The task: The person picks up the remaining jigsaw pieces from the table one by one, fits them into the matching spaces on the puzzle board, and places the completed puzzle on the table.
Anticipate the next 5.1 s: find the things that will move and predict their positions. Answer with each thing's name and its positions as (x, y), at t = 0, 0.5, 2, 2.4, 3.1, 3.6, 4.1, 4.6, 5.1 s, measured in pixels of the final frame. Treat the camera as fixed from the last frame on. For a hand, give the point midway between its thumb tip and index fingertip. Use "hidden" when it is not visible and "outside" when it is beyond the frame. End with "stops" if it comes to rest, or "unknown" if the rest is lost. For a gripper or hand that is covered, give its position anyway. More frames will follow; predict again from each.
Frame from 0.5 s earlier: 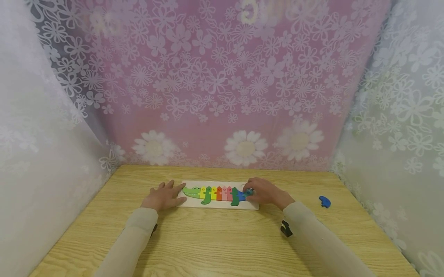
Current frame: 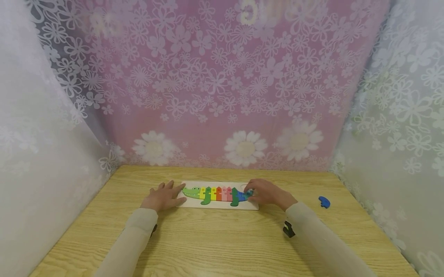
dark blue tail puzzle piece: (324, 202) (324, 202) (324, 201) (323, 203) (313, 195) (288, 188) (272, 187) (261, 188) (259, 189)
right hand: (251, 196) (263, 194) (324, 202) (324, 205) (313, 196) (290, 190) (273, 188) (263, 188) (260, 189)

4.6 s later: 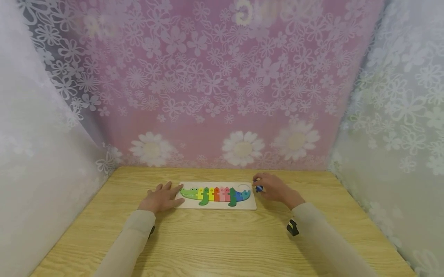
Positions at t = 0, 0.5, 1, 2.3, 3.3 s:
dark blue tail puzzle piece: (259, 188) (257, 189) (252, 189) (247, 189) hidden
right hand: (261, 188) (257, 189) (253, 190) (249, 187) unknown

